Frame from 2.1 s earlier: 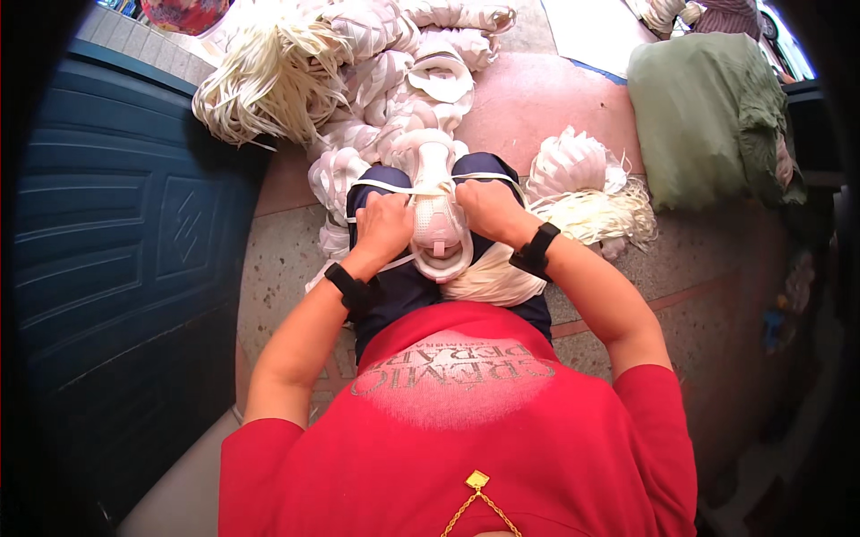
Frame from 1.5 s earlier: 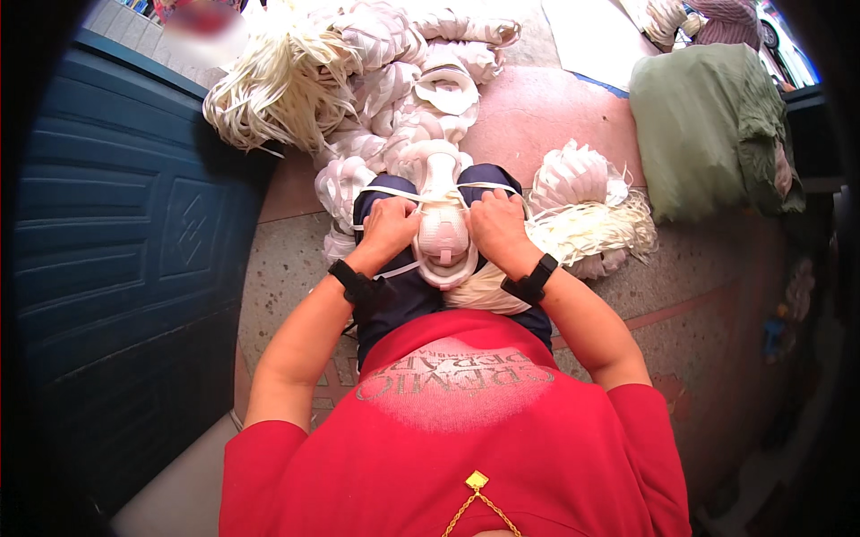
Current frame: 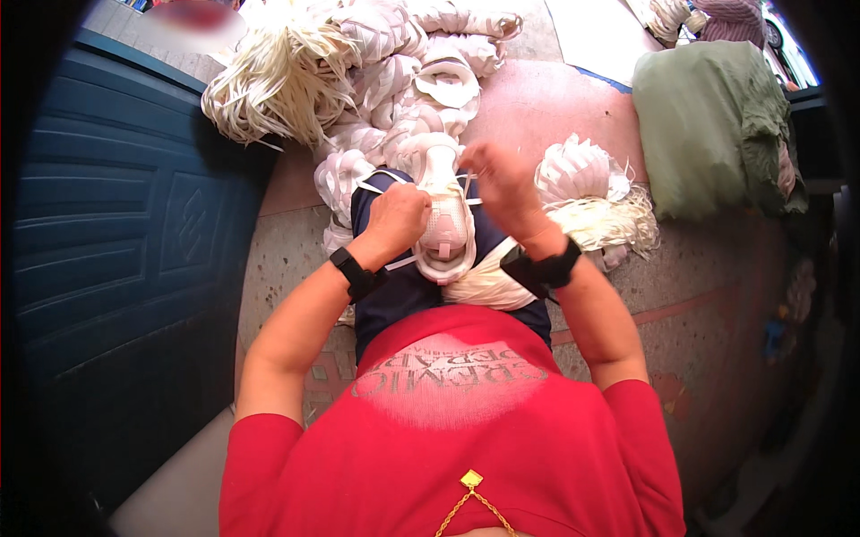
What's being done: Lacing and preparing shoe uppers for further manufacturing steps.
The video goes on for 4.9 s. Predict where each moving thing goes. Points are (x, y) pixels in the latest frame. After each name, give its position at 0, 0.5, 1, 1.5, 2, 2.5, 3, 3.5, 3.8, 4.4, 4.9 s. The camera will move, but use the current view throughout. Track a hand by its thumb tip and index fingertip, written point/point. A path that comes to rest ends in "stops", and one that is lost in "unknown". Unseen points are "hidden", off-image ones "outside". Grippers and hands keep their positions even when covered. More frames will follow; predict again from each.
left hand: (430, 208)/(424, 208) (435, 211)/(428, 211) (433, 210)/(438, 196) (438, 209)/(439, 189) (500, 137)/(494, 151) (454, 111)/(455, 125) (423, 197)/(427, 177) (436, 206)/(428, 180) (310, 222)/(310, 204) (415, 185)/(422, 176) (381, 169)/(380, 172)
right hand: (471, 161)/(473, 162) (457, 203)/(459, 196) (462, 206)/(459, 192) (461, 207)/(453, 195) (488, 188)/(488, 191) (462, 206)/(464, 207) (455, 209)/(453, 206) (445, 208)/(447, 201) (493, 171)/(485, 183) (530, 171)/(513, 173) (582, 176)/(569, 171)

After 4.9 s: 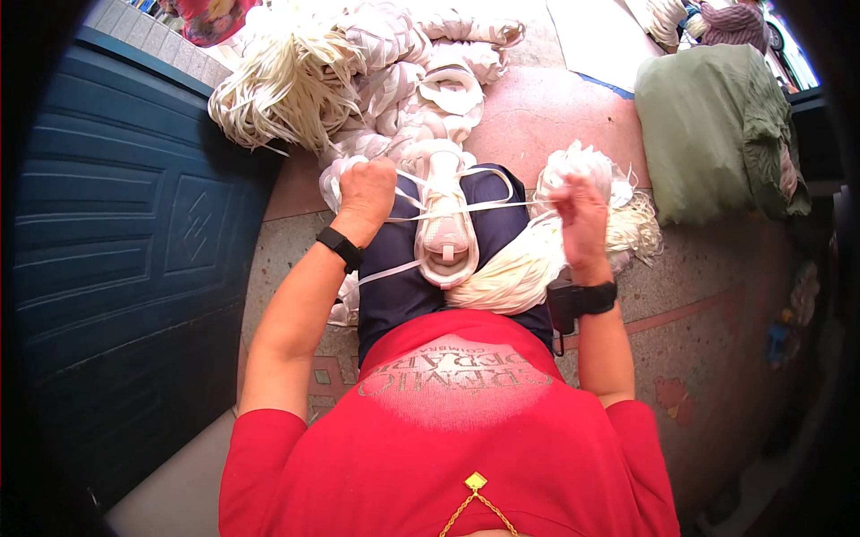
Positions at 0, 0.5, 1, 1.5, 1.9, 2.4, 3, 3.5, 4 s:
left hand: (385, 174)/(383, 177) (424, 203)/(420, 204) (435, 213)/(433, 208) (434, 203)/(428, 196) (427, 198)/(421, 194) (429, 204)/(429, 197) (407, 206)/(412, 198) (417, 243)/(417, 230) (419, 247)/(423, 246)
right hand: (582, 180)/(570, 176) (722, 217)/(717, 211) (635, 169)/(629, 173) (659, 179)/(645, 169) (663, 176)/(654, 168) (666, 178)/(657, 168) (676, 174)/(670, 170) (470, 174)/(465, 174) (491, 194)/(491, 194)

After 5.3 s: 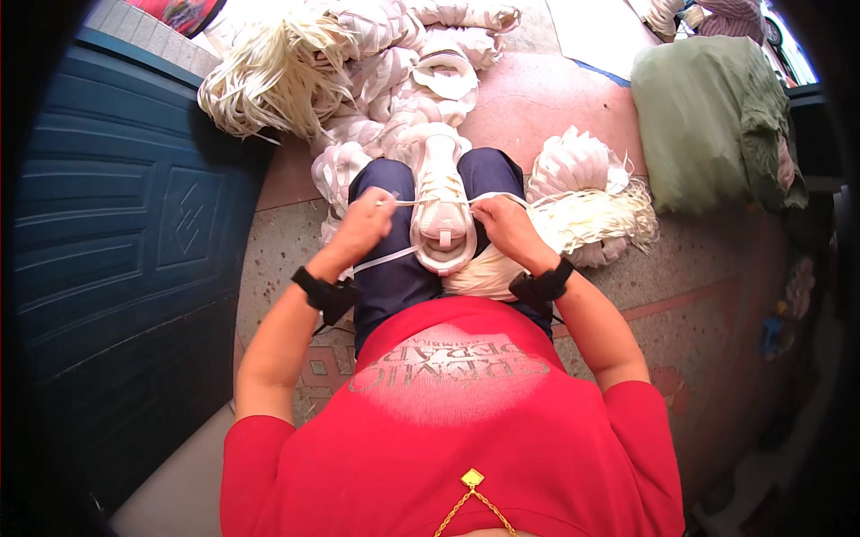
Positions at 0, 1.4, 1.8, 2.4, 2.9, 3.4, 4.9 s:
flat cream shoelace: (441, 197) (440, 192) (444, 192) (469, 191) (452, 183) (473, 194) (442, 196)
left hand: (394, 203)/(392, 208) (421, 212)/(414, 207) (418, 212)/(413, 203) (463, 191)/(453, 189) (480, 161)/(476, 158) (485, 183)/(488, 174) (414, 201)/(416, 191)
right hand: (478, 211)/(477, 209) (466, 210)/(468, 205) (479, 200)/(484, 196) (475, 206)/(483, 205) (467, 203)/(466, 203) (635, 101)/(630, 90) (644, 185)/(633, 220)

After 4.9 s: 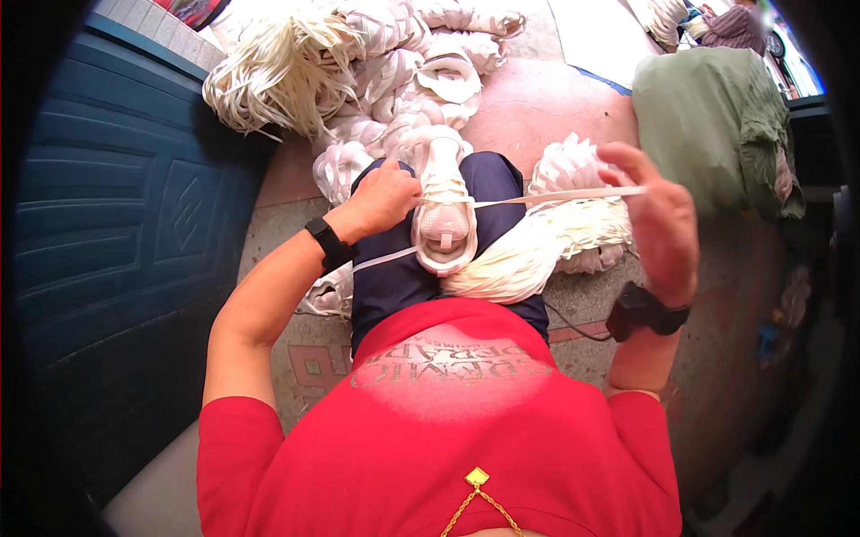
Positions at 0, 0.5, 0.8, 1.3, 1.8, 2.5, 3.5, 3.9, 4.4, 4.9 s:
left hand: (415, 202)/(418, 193) (395, 199)/(395, 193) (398, 202)/(394, 206) (383, 187)/(380, 183) (409, 200)/(405, 191) (270, 122)/(285, 126) (394, 219)/(394, 223) (407, 213)/(406, 214) (416, 221)/(416, 218) (418, 218)/(410, 214)
right hand: (643, 190)/(632, 224) (451, 224)/(447, 223) (433, 214)/(435, 211) (431, 215)/(432, 217) (696, 123)/(683, 133) (558, 157)/(551, 158) (472, 217)/(472, 218) (471, 218)/(471, 215) (474, 214)/(485, 217) (481, 213)/(485, 214)

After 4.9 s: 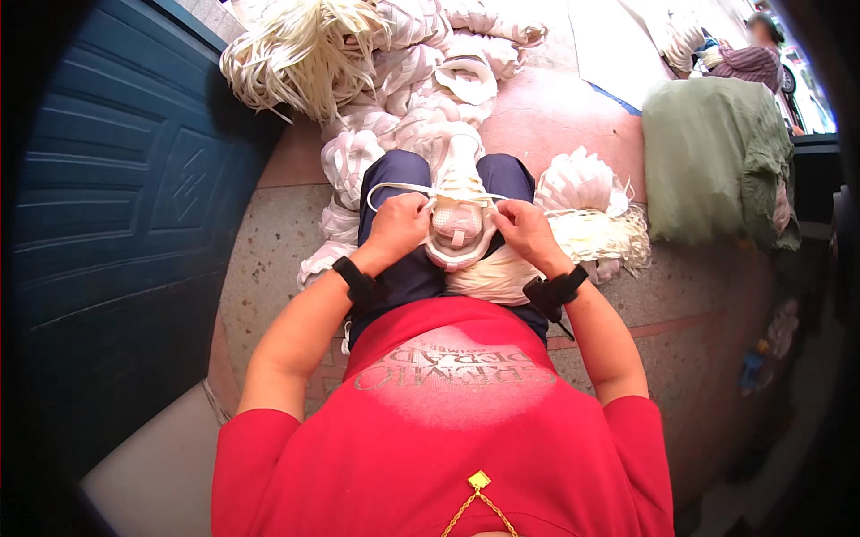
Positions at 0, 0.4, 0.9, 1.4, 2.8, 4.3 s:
strung bundle of pink shoe uppers: (344, 175) (344, 175) (344, 175) (336, 226) (189, 261) (217, 423)
left hand: (431, 212)/(424, 208) (437, 219)/(438, 214) (397, 155)/(398, 149) (381, 250)/(368, 230) (64, 322)/(72, 331) (275, 103)/(279, 98)
right hand: (494, 214)/(498, 215) (490, 220)/(489, 219) (512, 173)/(521, 157) (490, 213)/(502, 206) (523, 182)/(517, 175) (539, 199)/(536, 194)

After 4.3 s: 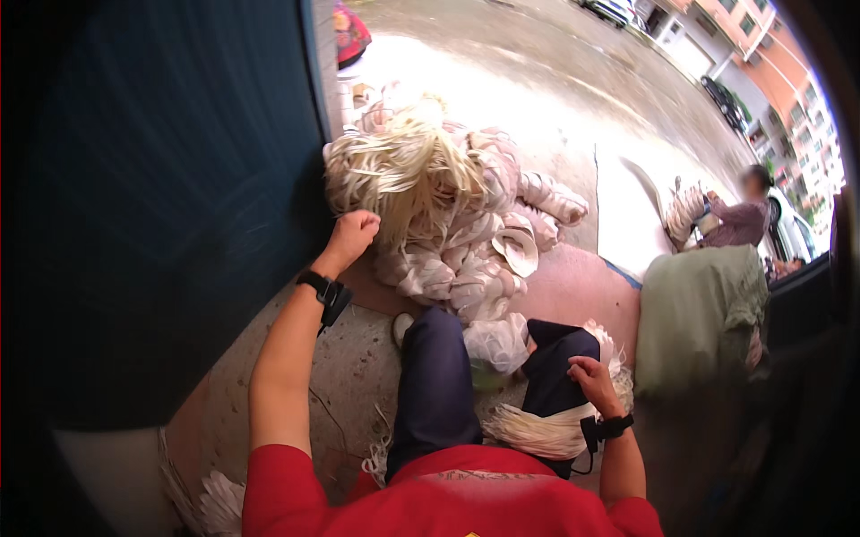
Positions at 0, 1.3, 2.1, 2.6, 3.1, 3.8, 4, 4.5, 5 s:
large bundle of cream shoelaces: (410, 161) (440, 160) (565, 200) (529, 241) (529, 241) (528, 246) (579, 212) (601, 157) (529, 213)
stack of nested pink shoe uppers: (344, 168) (344, 168) (344, 168) (354, 169) (329, 170) (328, 175) (328, 175) (336, 173) (336, 176)
left hand: (376, 228)/(378, 223) (434, 157)/(429, 148) (571, 188)/(568, 181) (407, 192)/(404, 165) (347, 180)/(342, 161) (350, 189)/(345, 165) (349, 186)/(345, 164) (348, 190)/(346, 169) (351, 185)/(350, 173)
right hand: (572, 367)/(568, 363) (562, 381)/(560, 377) (564, 379)/(560, 375) (564, 380)/(562, 376) (577, 310)/(573, 309) (545, 244)/(542, 246) (608, 205)/(599, 200) (640, 136)/(632, 129) (553, 250)/(552, 245)

